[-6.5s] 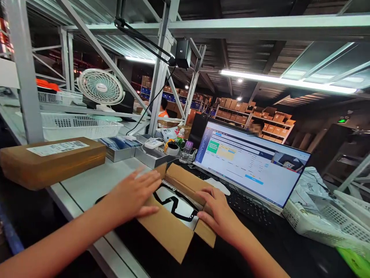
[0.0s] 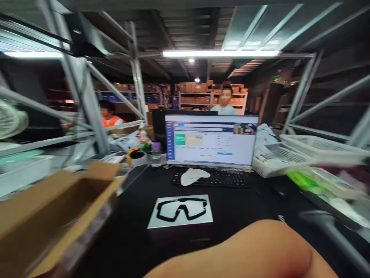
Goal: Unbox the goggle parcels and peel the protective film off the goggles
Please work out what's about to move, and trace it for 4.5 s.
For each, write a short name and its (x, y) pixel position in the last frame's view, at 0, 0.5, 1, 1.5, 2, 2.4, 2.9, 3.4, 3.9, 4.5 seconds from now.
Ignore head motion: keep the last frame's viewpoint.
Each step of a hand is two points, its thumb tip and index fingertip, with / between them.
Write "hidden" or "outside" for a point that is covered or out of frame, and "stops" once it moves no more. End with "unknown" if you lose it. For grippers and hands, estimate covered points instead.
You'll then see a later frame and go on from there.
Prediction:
silver box sleeve with goggle print: (181, 219) (181, 219) (181, 219) (190, 211) (194, 207) (204, 214) (189, 210) (184, 220) (187, 228) (189, 229)

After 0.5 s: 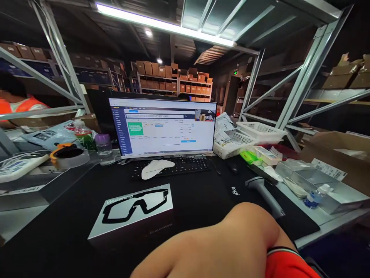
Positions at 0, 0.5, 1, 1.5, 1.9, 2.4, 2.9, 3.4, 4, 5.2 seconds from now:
silver box sleeve with goggle print: (134, 216) (134, 216) (150, 205) (151, 202) (163, 206) (144, 207) (137, 219) (142, 226) (144, 227) (145, 224)

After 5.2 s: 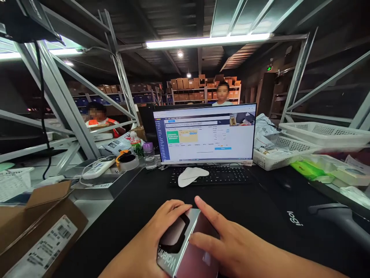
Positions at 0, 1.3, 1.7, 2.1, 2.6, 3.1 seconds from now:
silver box sleeve with goggle print: (186, 246) (168, 226) (187, 236) (183, 252) (181, 248) (182, 246)
left hand: outside/(187, 210) (175, 254)/(144, 227) unknown
right hand: (211, 259)/(188, 242) outside/(199, 209) outside/(202, 212) outside/(190, 237) outside/(185, 240) (207, 256)/(201, 250)

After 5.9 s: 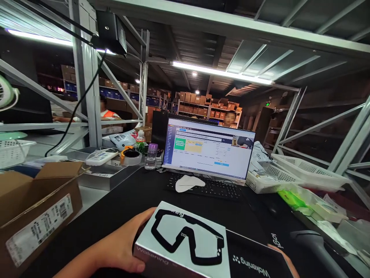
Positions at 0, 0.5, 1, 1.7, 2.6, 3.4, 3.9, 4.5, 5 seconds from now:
silver box sleeve with goggle print: (184, 241) (130, 201) (123, 198) (129, 192) stops
silver inner box tray: hidden hidden (220, 232) (224, 227) (208, 249) (208, 244) (190, 205) (179, 198) (187, 201)
black zippered goggle case: hidden hidden hidden hidden (208, 210) (212, 205) (240, 185) (225, 199) (231, 195)
left hand: (142, 272)/(164, 207) (113, 219)/(116, 177) (108, 211)/(127, 168) (161, 231)/(178, 181) (182, 261)/(191, 216) (178, 266)/(186, 223) (172, 225)/(169, 201) (170, 219)/(166, 211) (174, 219)/(170, 214)

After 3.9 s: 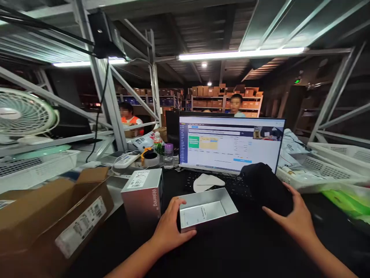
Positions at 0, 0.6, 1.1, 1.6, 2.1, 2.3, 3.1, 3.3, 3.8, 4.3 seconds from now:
silver inner box tray: (207, 210) (194, 202) (204, 205) (201, 195) (219, 191) stops
black zippered goggle case: (266, 189) (247, 208) (255, 204) (241, 218) (209, 217) (204, 209) (200, 221) (202, 220) (204, 214) (231, 241)
left hand: (189, 230)/(185, 205) (188, 224)/(182, 216) (191, 224)/(187, 220) (189, 210)/(185, 197) (206, 229)/(209, 218) (207, 225)/(193, 203) (186, 213)/(201, 215) (189, 216)/(201, 216) (213, 230)/(200, 208) (229, 274)/(217, 214)
right hand: (265, 202)/(282, 182) (258, 217)/(265, 200) (261, 214)/(276, 197) (261, 229)/(249, 223) (219, 265)/(215, 247) unknown

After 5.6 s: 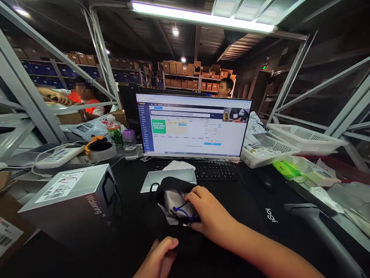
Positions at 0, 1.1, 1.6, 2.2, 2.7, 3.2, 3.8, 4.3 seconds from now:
black zippered goggle case: (175, 210) (184, 225) (180, 223) (174, 234) stops
grey drawstring pouch: (178, 205) (229, 198) (232, 204) stops
small cloth in clear plastic packet: (170, 218) (170, 218) (178, 219) (188, 212) (175, 232) (179, 235) (182, 225) (178, 216)
left hand: (177, 236)/(181, 242) (185, 242)/(166, 254) (187, 240)/(170, 254) (170, 228)/(163, 202) (170, 223)/(173, 229) (175, 223)/(179, 228) (185, 232)/(182, 236) (177, 222)/(179, 235)
right hand: (193, 223)/(184, 205) (240, 191)/(235, 192) (187, 234)/(189, 228) (196, 196)/(198, 196) (178, 229)/(180, 209) (183, 211)/(183, 219) (192, 199)/(193, 212) (184, 207)/(182, 203)

